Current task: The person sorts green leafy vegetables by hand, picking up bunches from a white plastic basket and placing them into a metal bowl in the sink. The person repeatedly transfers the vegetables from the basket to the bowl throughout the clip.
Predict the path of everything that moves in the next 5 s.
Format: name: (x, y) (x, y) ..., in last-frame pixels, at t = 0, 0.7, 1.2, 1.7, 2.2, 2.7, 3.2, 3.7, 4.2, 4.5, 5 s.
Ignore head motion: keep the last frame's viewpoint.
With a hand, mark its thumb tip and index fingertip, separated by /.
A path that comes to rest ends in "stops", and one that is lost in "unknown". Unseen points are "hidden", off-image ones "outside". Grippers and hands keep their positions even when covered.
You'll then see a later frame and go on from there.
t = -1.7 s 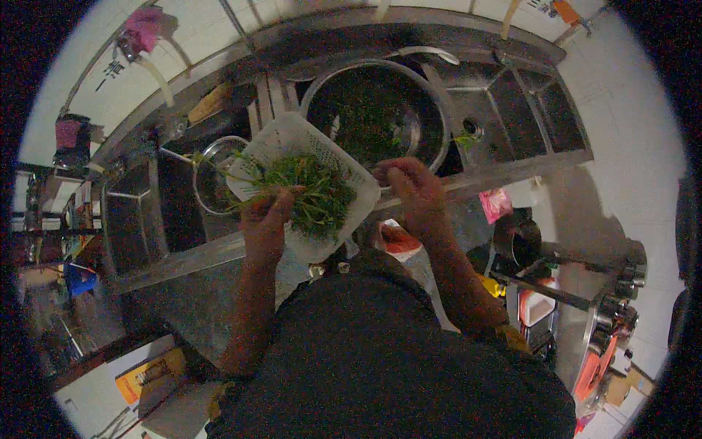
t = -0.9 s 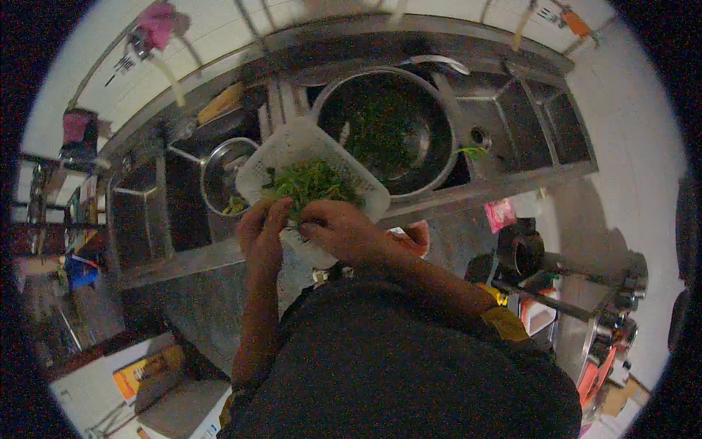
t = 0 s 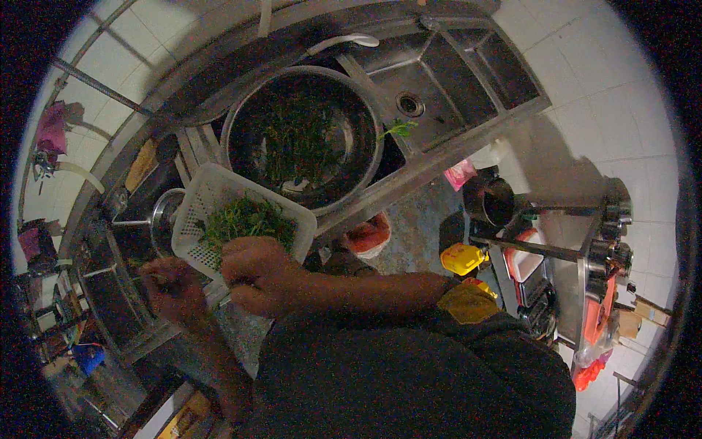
bright green leafy sprig: (398, 130) (404, 127) (364, 115) (317, 160) (338, 162) (222, 227) (188, 269) (190, 273) (199, 275) (169, 278) hidden
left hand: (142, 274)/(157, 273) (207, 271)/(188, 249) (205, 270)/(191, 251) (226, 273)/(207, 254) (212, 264)/(199, 246) (219, 210)/(228, 202) (186, 258)/(192, 244) (192, 263)/(204, 246) (193, 264)/(201, 260) (155, 274)/(167, 274) (208, 272)/(203, 259)
right hand: (235, 291)/(238, 282) (390, 136)/(394, 139) (358, 124)/(365, 126) (313, 175)/(327, 162) (340, 160)/(337, 157) (280, 239)/(267, 228) (248, 261)/(245, 255) (233, 260)/(233, 254) (230, 281)/(234, 268) (221, 290)/(219, 274) (327, 158)/(333, 156)

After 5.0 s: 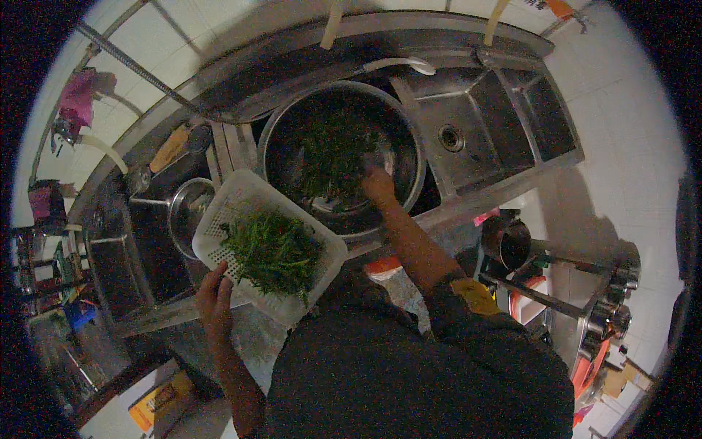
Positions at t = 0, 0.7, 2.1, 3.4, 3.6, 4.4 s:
green leafy vegetable sprig: hidden (371, 160) (216, 285) hidden hidden hidden
green leafy vegetable sprig: hidden hidden hidden (344, 151) (343, 155) (254, 245)
left hand: (226, 278)/(223, 264) (217, 279)/(219, 265) (200, 284)/(200, 272) (218, 286)/(220, 274) (239, 267)/(241, 253) (236, 248)/(248, 238)
right hand: (362, 179)/(368, 177) (384, 179)/(377, 180) (259, 308)/(262, 293) (360, 173)/(364, 165) (359, 178)/(364, 173) (289, 265)/(285, 259)

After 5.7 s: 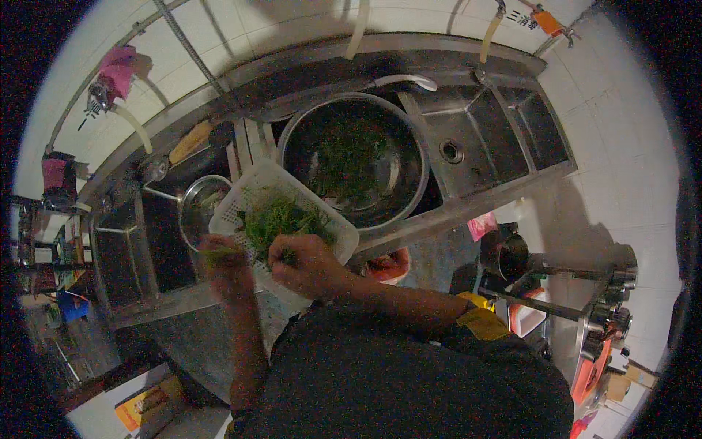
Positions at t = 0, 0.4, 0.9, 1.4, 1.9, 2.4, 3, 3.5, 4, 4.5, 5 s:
green leafy vegetable sprig: hidden hidden (360, 129) (385, 128) (266, 220) (249, 255) (221, 258) (206, 261) (248, 266) hidden hidden
left hand: (203, 249)/(210, 241) (240, 247)/(236, 241) (215, 296)/(216, 291) (249, 244)/(253, 234) (286, 232)/(295, 229) (228, 241)/(243, 233) (227, 252)/(236, 256) (216, 250)/(227, 250) (247, 256)/(254, 263) (242, 250)/(233, 249) (230, 287)/(231, 282)
right hand: (274, 267)/(276, 262) (337, 188)/(341, 178) (355, 131)/(365, 130) (394, 105)/(391, 106) (280, 199)/(278, 195) (279, 283)/(283, 287) (300, 282)/(299, 280) (297, 239)/(295, 214) (259, 277)/(262, 267) (328, 178)/(330, 177) (335, 172)/(342, 169)

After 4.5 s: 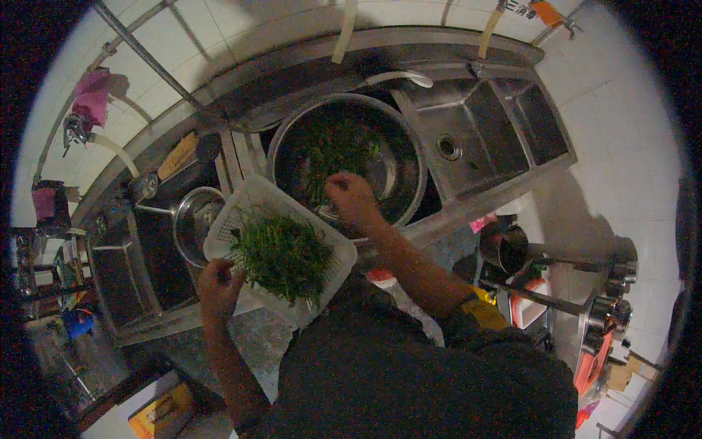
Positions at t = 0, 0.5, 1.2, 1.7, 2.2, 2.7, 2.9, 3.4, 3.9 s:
green leafy vegetable sprig: hidden (339, 160) (356, 144) (254, 257) (228, 268) (182, 288) (175, 293) (253, 274) (250, 280)
left hand: (239, 270)/(230, 268) (231, 307)/(231, 301) (249, 266)/(251, 258) (242, 244)/(253, 236) (218, 259)/(231, 252) (170, 279)/(180, 271) (168, 284)/(180, 276) (242, 270)/(254, 261) (239, 276)/(241, 269)
right hand: (322, 189)/(324, 186) (329, 174)/(336, 170) (356, 163)/(357, 167) (283, 280)/(282, 279) (283, 289)/(286, 288) (291, 273)/(293, 271) (290, 250)/(288, 238) (265, 285)/(270, 281) (265, 294)/(265, 288)

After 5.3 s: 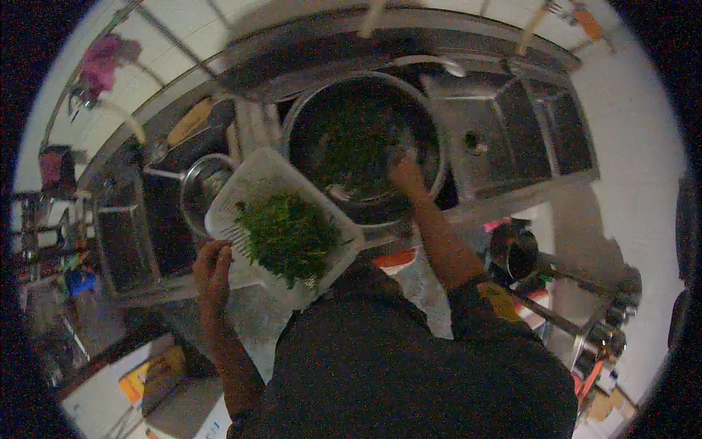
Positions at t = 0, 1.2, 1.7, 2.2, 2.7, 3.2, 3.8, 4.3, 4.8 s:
green leafy vegetable sprig: hidden (400, 150) (252, 199) (235, 236) (180, 246) (237, 239) (233, 249) (237, 264) (165, 283)
left hand: (228, 246)/(230, 243) (220, 259)/(229, 254) (248, 228)/(260, 214) (229, 239)/(241, 237) (181, 251)/(189, 247) (233, 245)/(243, 240) (223, 247)/(233, 242) (228, 254)/(237, 254) (189, 274)/(193, 267)
right hand: (387, 165)/(392, 158) (405, 168)/(407, 164) (318, 261)/(310, 239) (286, 278)/(289, 274) (292, 219)/(295, 199) (250, 266)/(254, 262) (262, 268)/(264, 268) (262, 282)/(266, 272) (272, 244)/(278, 236)

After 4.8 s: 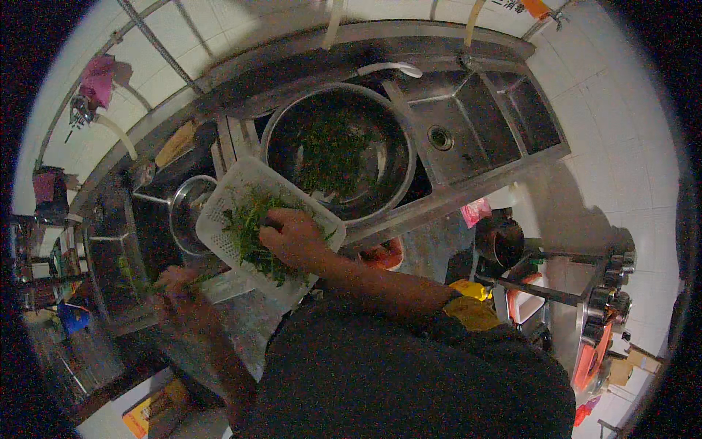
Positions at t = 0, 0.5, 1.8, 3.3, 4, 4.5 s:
green leafy vegetable sprig: hidden hidden (311, 180) (247, 236) (245, 246) (255, 252)
left hand: (183, 275)/(187, 270) (214, 253)/(207, 239) (265, 247)/(266, 232) (244, 250)/(247, 242) (242, 248)/(245, 241) (250, 248)/(249, 245)
right hand: (260, 239)/(265, 234) (329, 172)/(332, 163) (358, 175)/(356, 170) (274, 247)/(267, 242) (268, 255)/(268, 245) (272, 265)/(272, 257)

